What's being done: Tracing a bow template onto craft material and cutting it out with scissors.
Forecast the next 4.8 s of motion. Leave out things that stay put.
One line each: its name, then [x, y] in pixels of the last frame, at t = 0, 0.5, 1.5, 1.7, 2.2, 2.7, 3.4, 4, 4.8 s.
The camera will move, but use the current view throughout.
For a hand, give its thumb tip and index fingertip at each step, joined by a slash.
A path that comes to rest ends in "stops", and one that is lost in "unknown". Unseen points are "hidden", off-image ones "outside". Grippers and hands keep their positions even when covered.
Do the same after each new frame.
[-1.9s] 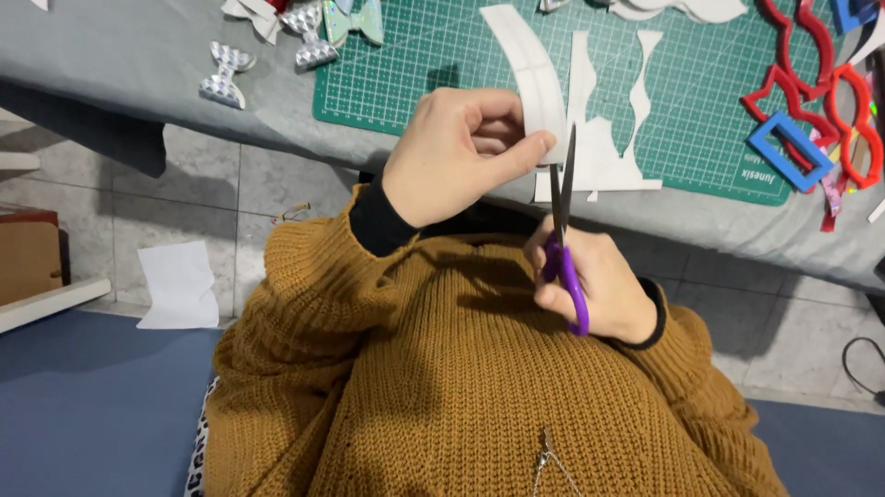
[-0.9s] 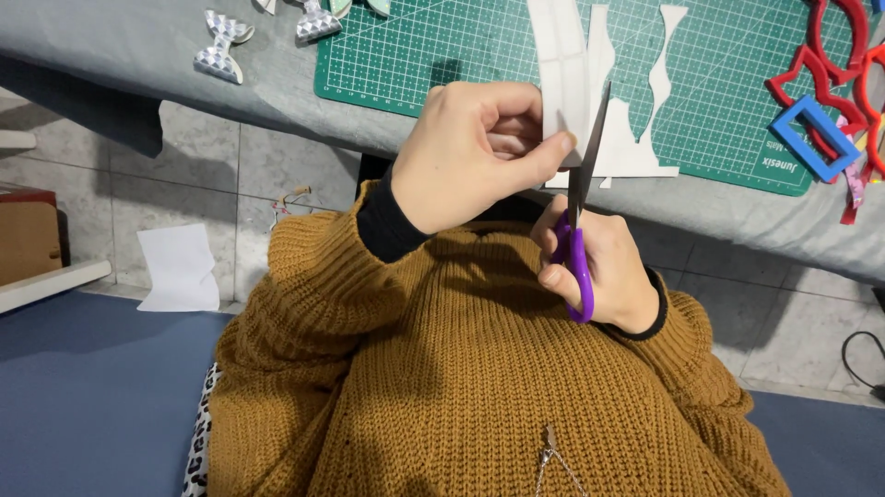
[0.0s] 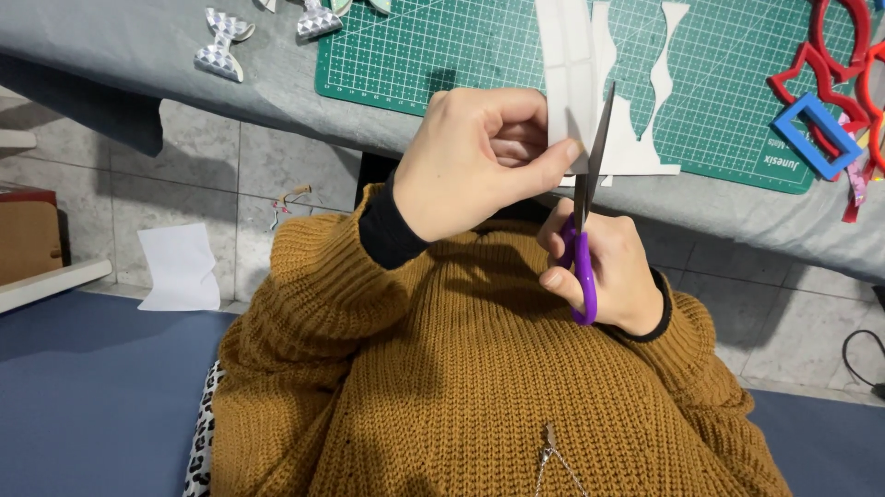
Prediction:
white strip of craft material: [571, 80] [573, 80] [575, 87] [573, 88] [579, 96] [580, 96] [579, 110] [575, 108] [583, 130]
left hand: [572, 150]/[562, 148] [574, 151]/[559, 150] [577, 147]/[554, 152] [578, 136]/[562, 135] [580, 144]/[557, 147] [579, 144]/[554, 146] [581, 140]/[569, 136] [578, 127]/[563, 130] [585, 144]/[569, 142]

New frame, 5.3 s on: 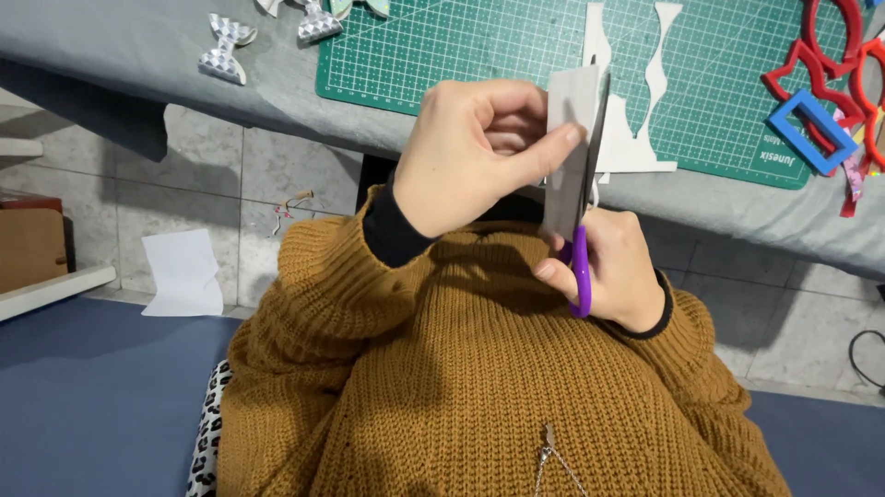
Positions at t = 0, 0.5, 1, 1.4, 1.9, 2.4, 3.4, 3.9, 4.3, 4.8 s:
purple-handled scissors: [582, 220] [585, 220] [575, 222] [581, 219] [581, 217] [581, 213] [623, 181] [525, 126] [538, 199] [647, 156]
white strip of craft material: [568, 152] [571, 159] [557, 163] [565, 180] [563, 180] [559, 193] [448, 216] [383, 251] [431, 210] [553, 127]
thin white sliver of craft material: [596, 191] [604, 193] [602, 178] [614, 188] [607, 160] [604, 149] [397, 284] stops
left hand: [572, 134]/[557, 135] [574, 140]/[559, 141] [567, 117]/[566, 105] [571, 136]/[571, 124] [570, 134]/[569, 128] [570, 155]/[564, 148] [442, 168]/[445, 155] [367, 205]/[373, 193] [410, 167]/[410, 148] [541, 183]/[537, 171]
right hand: [532, 266]/[560, 244] [532, 266]/[562, 249] [527, 268]/[560, 252] [530, 270]/[550, 237] [528, 263]/[553, 242] [530, 265]/[550, 232] [565, 158]/[598, 140] [531, 147]/[543, 140] [498, 259]/[495, 227] [561, 190]/[587, 163]

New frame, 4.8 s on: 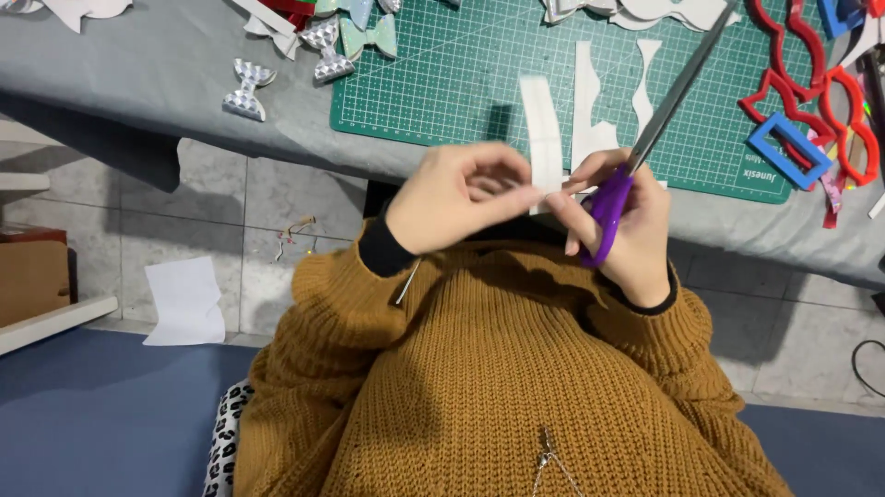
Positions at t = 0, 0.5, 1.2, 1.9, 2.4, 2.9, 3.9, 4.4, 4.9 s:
purple-handled scissors: [631, 166] [594, 212] [537, 234] [544, 235] stops
white strip of craft material: [543, 141] [521, 117] [522, 108] [527, 103] [531, 107] [532, 107] [534, 113] [531, 117] [538, 124]
left hand: [534, 192]/[530, 182] [517, 153]/[513, 155] [520, 165]/[516, 167] [529, 177]/[522, 176] [531, 178]/[525, 175] [531, 178]/[524, 179] [530, 171]/[524, 170] [527, 159]/[522, 158] [532, 169]/[527, 168]
right hand: [553, 199]/[576, 173] [563, 252]/[568, 240] [510, 281]/[527, 262] [515, 282]/[533, 262] [519, 285]/[537, 267] stops

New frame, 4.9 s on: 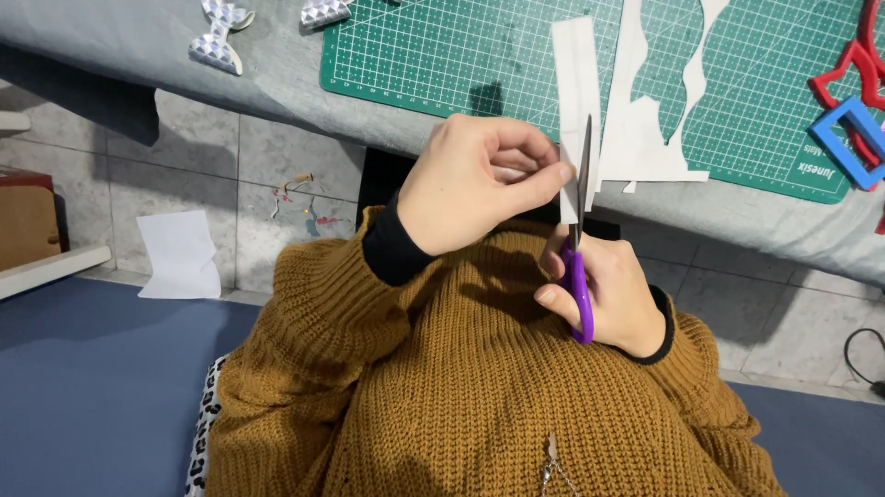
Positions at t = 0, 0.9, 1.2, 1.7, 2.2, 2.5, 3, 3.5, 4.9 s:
white strip of craft material: [577, 117] [583, 136] [582, 135] [575, 139] [584, 156] [583, 156] [580, 173] [581, 179] [578, 200]
left hand: [566, 171]/[558, 167] [570, 168]/[564, 162] [574, 167]/[566, 164] [565, 155]/[560, 149] [571, 165]/[568, 160] [572, 167]/[566, 158] [570, 156]/[564, 149] [574, 160]/[566, 154] [571, 153]/[563, 147]

